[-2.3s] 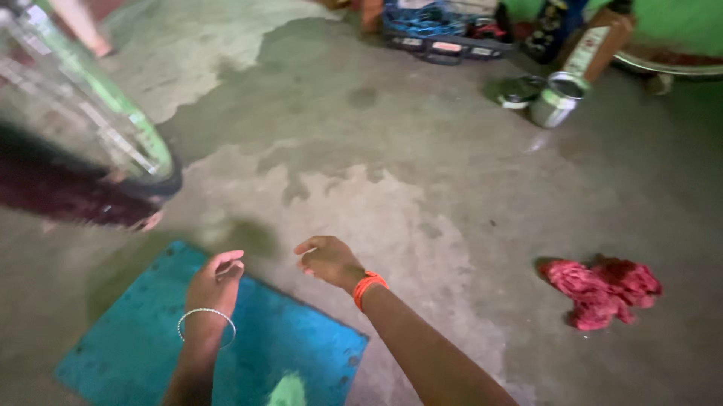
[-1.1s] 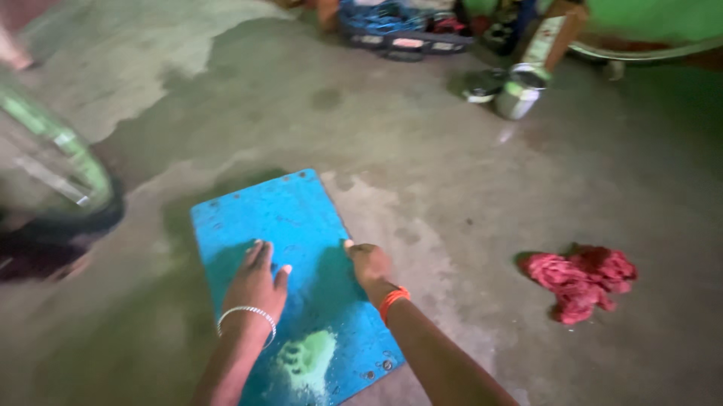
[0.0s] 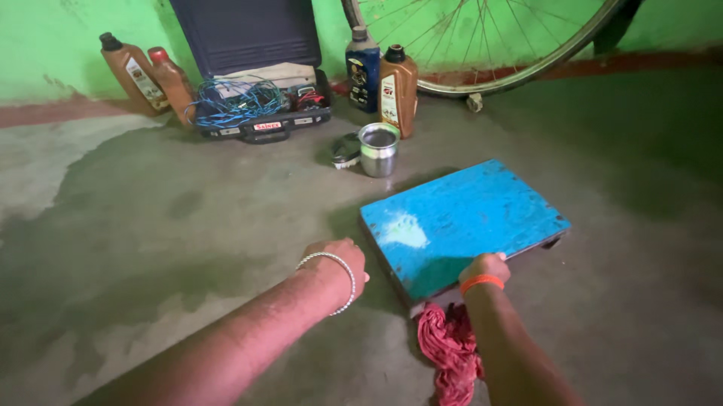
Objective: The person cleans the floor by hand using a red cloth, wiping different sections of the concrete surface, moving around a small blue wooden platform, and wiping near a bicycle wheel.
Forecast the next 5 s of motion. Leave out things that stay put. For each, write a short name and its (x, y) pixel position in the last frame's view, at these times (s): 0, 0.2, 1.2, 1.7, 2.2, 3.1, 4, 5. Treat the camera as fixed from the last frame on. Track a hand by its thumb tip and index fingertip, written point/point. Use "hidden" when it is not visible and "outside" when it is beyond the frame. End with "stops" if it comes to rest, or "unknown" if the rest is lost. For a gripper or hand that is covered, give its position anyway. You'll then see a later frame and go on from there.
blue wooden platform: (461, 226) (467, 224) (487, 245) (487, 245) (487, 245) hidden hidden hidden
red cloth: (450, 350) (450, 350) (365, 342) (197, 242) (139, 238) (137, 249) (151, 187) (130, 172)
left hand: (365, 277)/(348, 271) (381, 310)/(364, 299) (359, 336)/(390, 323) (211, 256)/(222, 224) (148, 239)/(136, 216) (137, 245)/(129, 221) (144, 199)/(160, 176) (136, 168)/(140, 152)
right hand: (497, 249)/(485, 261) (504, 246)/(491, 252) (516, 300)/(523, 311) (291, 291)/(294, 267) (198, 292)/(200, 236) (176, 242)/(164, 205) (187, 219)/(180, 211) (166, 215)/(170, 189)

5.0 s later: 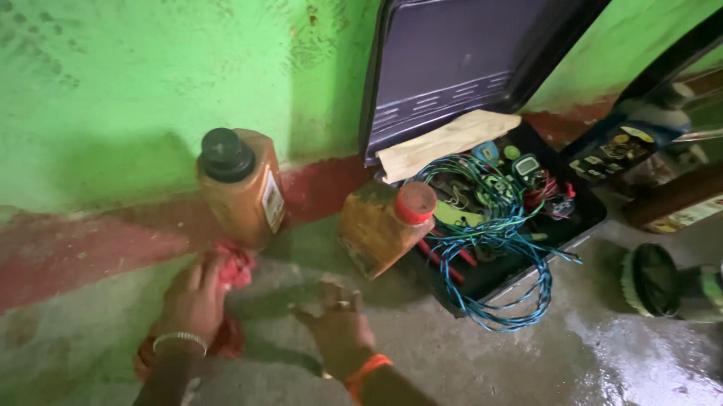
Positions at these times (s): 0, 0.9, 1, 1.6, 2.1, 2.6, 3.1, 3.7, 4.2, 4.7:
red cloth: (215, 295) (84, 283) (133, 256) (76, 279) (228, 282) (56, 328) (172, 310) (177, 255) (261, 236) (122, 332)
left hand: (224, 283)/(222, 250) (83, 275)/(36, 258) (153, 253)/(118, 229) (100, 278)/(68, 253) (233, 302)/(220, 273) (100, 344)/(36, 337) (161, 294)/(149, 277) (207, 264)/(168, 237) (279, 253)/(260, 222) (150, 358)/(148, 338)
right hand: (329, 366)/(304, 308) (281, 386)/(243, 292) (284, 384)/(244, 291) (280, 388)/(237, 298) (283, 385)/(240, 302) (284, 393)/(239, 302) (244, 329)/(245, 267) (299, 331)/(279, 255) (302, 327)/(279, 263) (297, 329)/(274, 255)

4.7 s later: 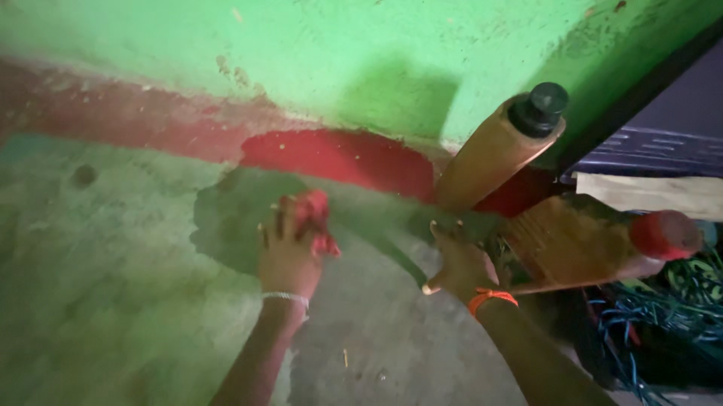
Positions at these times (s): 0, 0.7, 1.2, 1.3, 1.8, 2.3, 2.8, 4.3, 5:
red cloth: (311, 220) (344, 243) (269, 198) (279, 192) (199, 134) (288, 133) (126, 144) (98, 143) outside
left hand: (320, 251)/(324, 234) (339, 275)/(339, 248) (251, 188)/(260, 164) (265, 187)/(252, 178) (230, 160)/(227, 127) (298, 163)/(307, 141) (163, 170)/(157, 150) (145, 174)/(129, 131) (45, 99)/(11, 71)
right hand: (430, 295)/(436, 222) (428, 289)/(422, 232) (333, 265)/(346, 206) (321, 264)/(332, 202) (251, 245)/(315, 175) (253, 253)/(315, 163) (251, 249)/(314, 159) (152, 227)/(157, 154) unknown

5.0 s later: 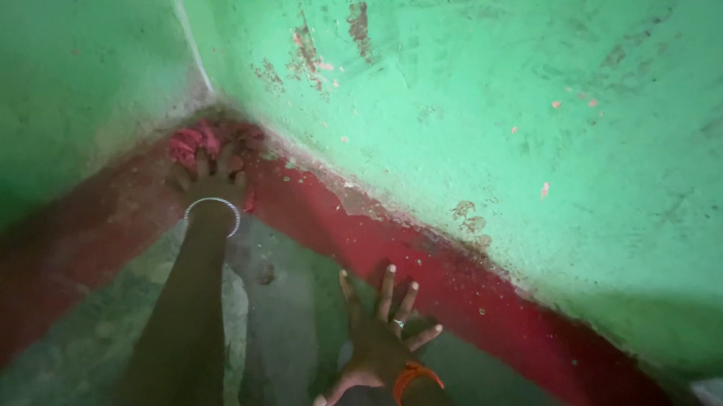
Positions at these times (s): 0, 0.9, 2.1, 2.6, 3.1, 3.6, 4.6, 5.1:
red cloth: (210, 151) (293, 219) (252, 225) (451, 384) outside outside outside outside
left hand: (247, 172)/(231, 140) (317, 279)/(314, 240) (257, 268)/(257, 246) outside/(449, 404) outside/(373, 402) outside/(369, 402) (50, 326)/(32, 294) (41, 280)/(39, 243)

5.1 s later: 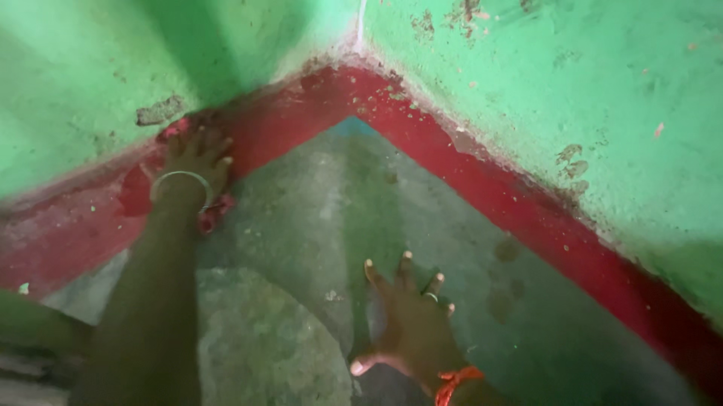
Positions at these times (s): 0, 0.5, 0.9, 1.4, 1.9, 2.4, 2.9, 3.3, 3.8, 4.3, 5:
red cloth: (190, 156) (146, 200) (315, 275) (498, 374) (498, 271) outside outside (493, 365) (356, 302) (224, 318) outside
left hand: (231, 162)/(230, 136) (199, 204)/(185, 170) (345, 322)/(354, 278) (472, 377)/(480, 329) (505, 308)/(509, 268) outside outside outside/(512, 370) (383, 351)/(375, 307) (239, 367)/(216, 320) outside
right hand: (362, 378)/(371, 261) (366, 372)/(372, 259) (456, 374)/(446, 314) outside/(626, 403) outside/(636, 373) outside outside/(584, 388) outside/(608, 395) outside/(493, 345) outside/(457, 349) outside

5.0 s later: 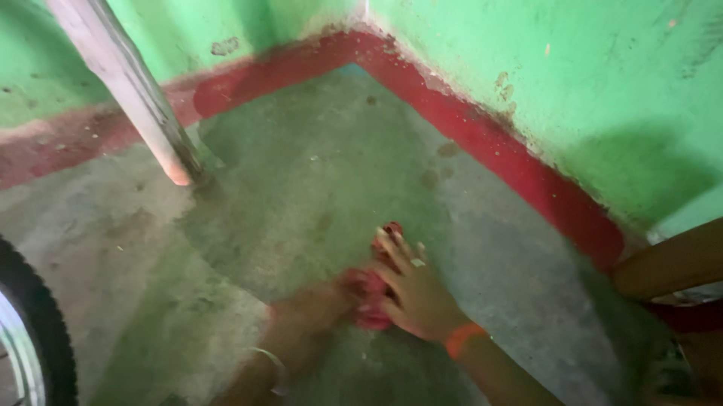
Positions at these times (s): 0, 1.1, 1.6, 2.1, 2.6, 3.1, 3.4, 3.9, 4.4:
red cloth: (371, 291) (478, 362) (351, 228) (173, 255) (291, 387) (359, 393) (247, 366) (206, 305) (169, 377)
left hand: (337, 322)/(358, 292) (466, 385)/(477, 349) (336, 238)/(343, 209) (166, 266)/(162, 239) (280, 405)/(265, 370) (323, 389)/(340, 363) (206, 337)/(228, 320) (200, 315)/(192, 274) (158, 400)/(136, 356)
right hand: (388, 296)/(368, 262) (519, 379)/(526, 330) (379, 243)/(361, 212) (202, 265)/(184, 231) (319, 397)/(290, 369) (399, 396)/(373, 388) (287, 368)/(259, 339) (208, 322)/(207, 279) outside/(161, 362)

